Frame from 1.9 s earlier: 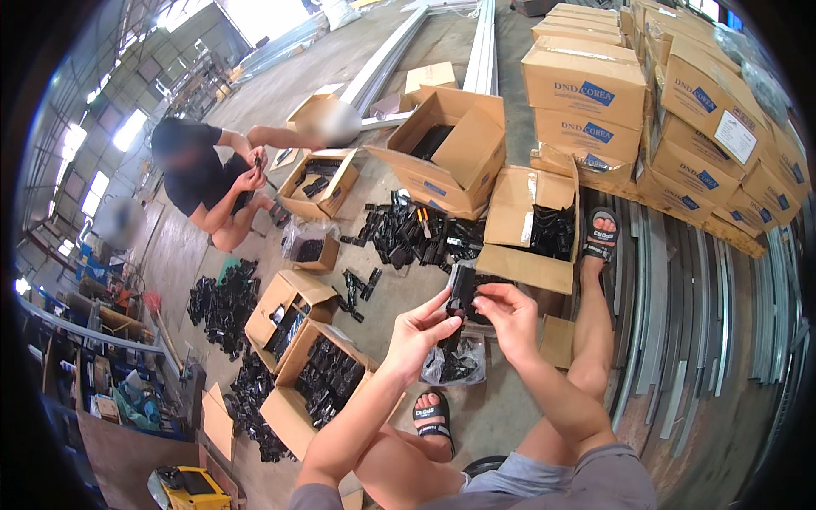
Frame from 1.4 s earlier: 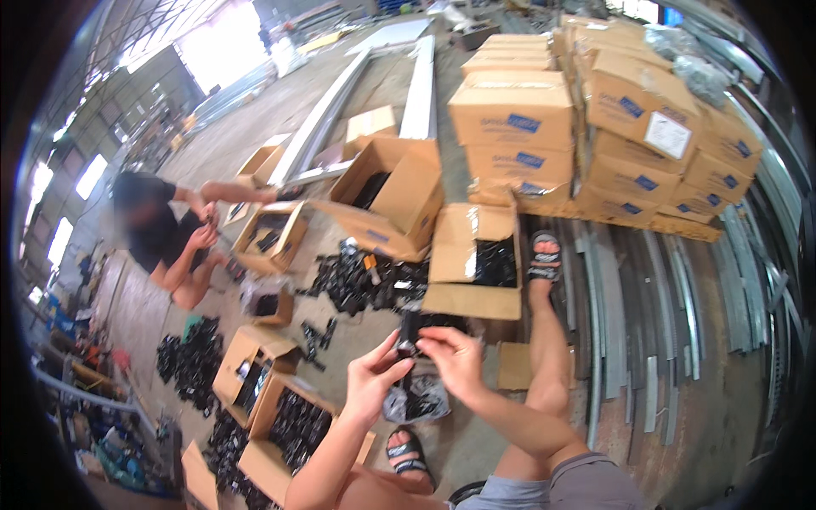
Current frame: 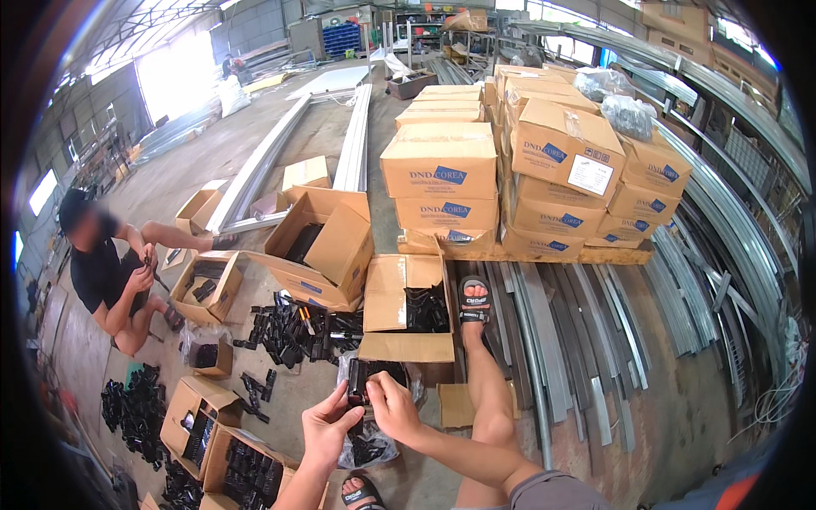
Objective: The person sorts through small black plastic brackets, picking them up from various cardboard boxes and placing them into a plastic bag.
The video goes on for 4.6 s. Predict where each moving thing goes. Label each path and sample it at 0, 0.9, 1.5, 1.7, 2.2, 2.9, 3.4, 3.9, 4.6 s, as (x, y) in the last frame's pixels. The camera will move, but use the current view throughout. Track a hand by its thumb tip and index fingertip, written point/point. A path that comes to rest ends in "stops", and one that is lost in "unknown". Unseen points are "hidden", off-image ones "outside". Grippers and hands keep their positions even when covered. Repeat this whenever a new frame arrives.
long black plastic bracket: (358, 386) (359, 384) (321, 396) (274, 403) (232, 499) hidden hidden hidden hidden
left hand: (360, 412)/(346, 382) (362, 415)/(349, 383) (309, 406)/(317, 380) (260, 419)/(272, 385) (244, 504)/(224, 488) (287, 489)/(275, 476) (313, 464)/(309, 457) (334, 365)/(326, 360) (331, 359)/(318, 358)
right hand: (369, 384)/(370, 384) (372, 391)/(374, 389) (377, 375)/(375, 393) (371, 381)/(374, 397) (361, 399)/(370, 412) (370, 428)/(377, 432) (362, 423)/(368, 426) (366, 447)/(370, 448) (371, 446)/(370, 446)

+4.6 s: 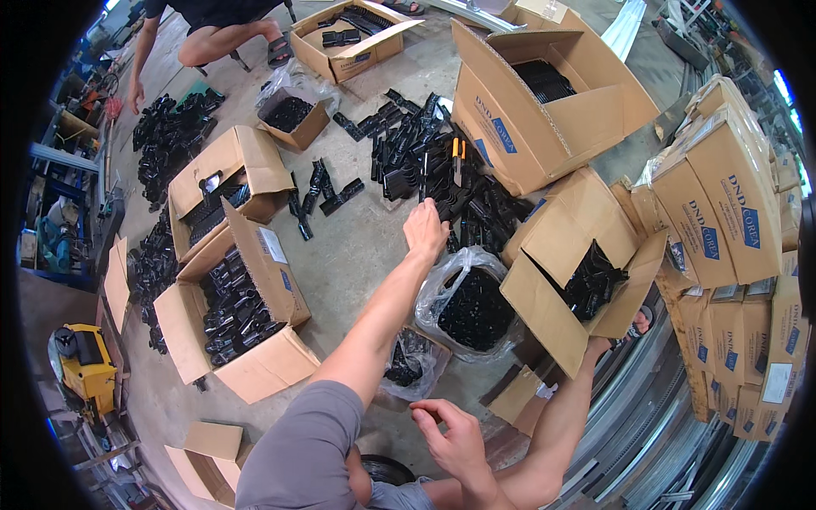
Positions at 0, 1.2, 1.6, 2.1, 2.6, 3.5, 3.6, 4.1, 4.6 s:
long black plastic bracket: hidden (379, 267) (383, 264) (388, 269) (355, 253) (424, 427) (430, 427) (442, 412) (420, 381)
left hand: (445, 222)/(431, 209) (376, 275)/(373, 266) (382, 272)/(375, 258) (386, 274)/(378, 270) (370, 246)/(368, 240) (414, 453)/(420, 429) (418, 451)/(419, 427) (436, 442)/(439, 404) (390, 415)/(403, 388)
right hand: (420, 413)/(418, 406) (401, 411)/(400, 401) (396, 411)/(398, 401) (392, 407)/(397, 396) (408, 400)/(412, 389) (473, 405)/(462, 393) (475, 406)/(468, 383) (489, 394)/(485, 365) (433, 379)/(432, 353)

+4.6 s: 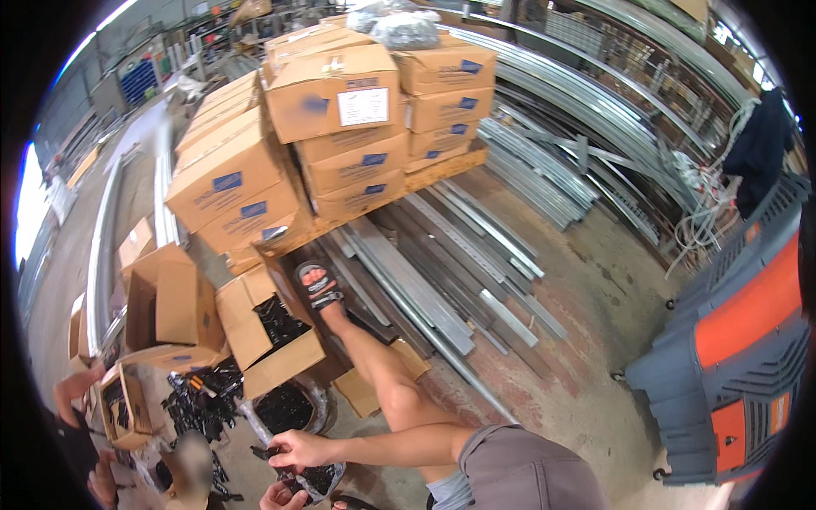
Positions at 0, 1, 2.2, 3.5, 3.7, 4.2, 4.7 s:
long black plastic bracket: (281, 469) (235, 471) (269, 480) (268, 477) (267, 474) (242, 477) (239, 484)
left hand: (302, 494)/(291, 480) (260, 492)/(246, 478) (274, 504)/(259, 491) (281, 502)/(254, 468) (284, 500)/(248, 466) (260, 494)/(227, 467) (260, 500)/(225, 474)
right hand: (270, 462)/(267, 456) (291, 419)/(292, 417) (260, 422)/(259, 426) (268, 454)/(257, 439) (266, 452)/(255, 444) (327, 466)/(329, 467) (334, 466)/(333, 464)

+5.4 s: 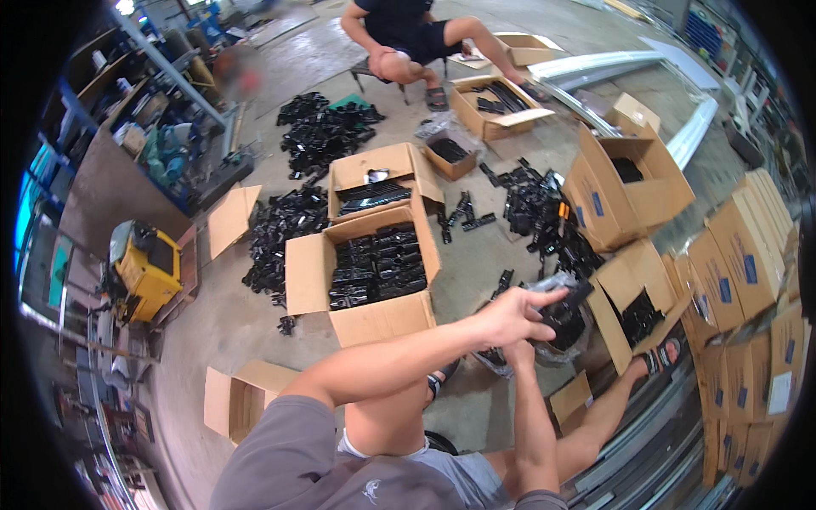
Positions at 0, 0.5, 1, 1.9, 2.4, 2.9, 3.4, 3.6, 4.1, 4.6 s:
long black plastic bracket: (561, 306) (556, 293) (571, 309) (574, 314) (576, 318) (574, 320) (574, 320) (574, 325) (561, 333) (549, 302)
left hand: (546, 336)/(563, 288) (544, 321)/(550, 273) (562, 338)/(565, 288) (560, 342)/(578, 291) (558, 344)/(580, 296) (554, 345)/(580, 298) (550, 347)/(579, 302) (540, 342)/(581, 309) (524, 321)/(578, 305) (554, 315)/(556, 313)
right hand: (503, 329)/(507, 321) (577, 299)/(579, 295) (590, 312)/(594, 304) (590, 317)/(592, 309) (596, 321)/(581, 322) (590, 321)/(580, 320) (590, 319)/(575, 333) (593, 319)/(583, 343) (577, 327)/(560, 314) (526, 335)/(560, 308)

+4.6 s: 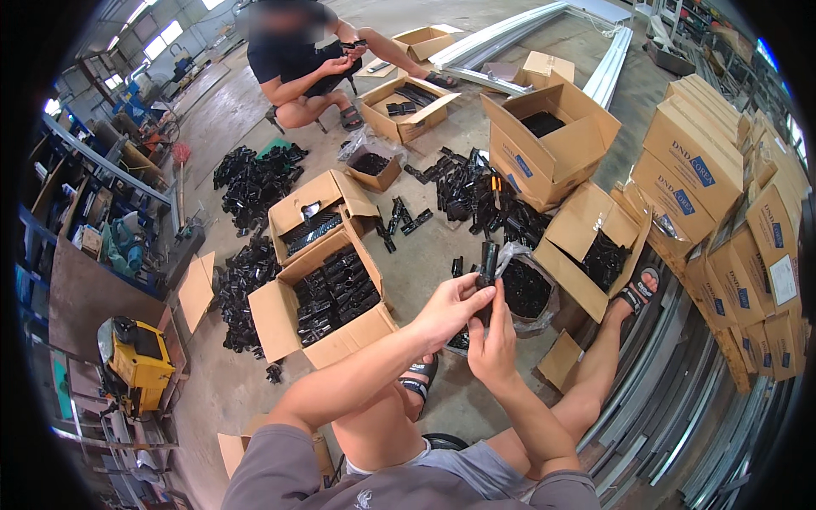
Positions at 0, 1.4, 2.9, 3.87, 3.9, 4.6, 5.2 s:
long black plastic bracket: (487, 278) (459, 287) (443, 292) (478, 311) (479, 312) (480, 312) (487, 309)
left hand: (495, 290)/(501, 286) (450, 309)/(460, 271) (427, 306)/(445, 282) (458, 328)/(482, 302) (461, 328)/(485, 301) (464, 325)/(486, 298) (470, 331)/(501, 294)
right hand: (475, 316)/(500, 281) (524, 304)/(527, 303) (502, 304)/(502, 298) (502, 313)/(507, 301) (501, 314)/(507, 302) (496, 316)/(498, 304) (503, 313)/(510, 288)

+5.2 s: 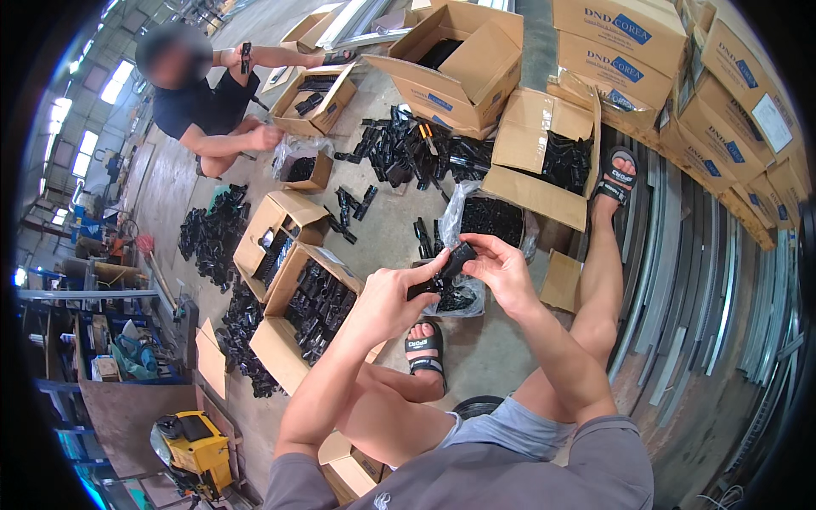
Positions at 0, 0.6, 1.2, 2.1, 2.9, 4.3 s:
long black plastic bracket: (442, 272) (442, 267) (443, 263) (430, 252) (413, 238) (435, 240)
left hand: (432, 302)/(447, 251) (429, 291)/(443, 242) (432, 290)/(441, 248) (425, 278)/(423, 236) (413, 263)/(407, 221) (436, 273)/(423, 223)
right hand: (462, 268)/(462, 237) (464, 262)/(467, 233) (467, 261)/(472, 229) (456, 262)/(461, 263) (459, 279)/(459, 276) (456, 233)/(455, 221)

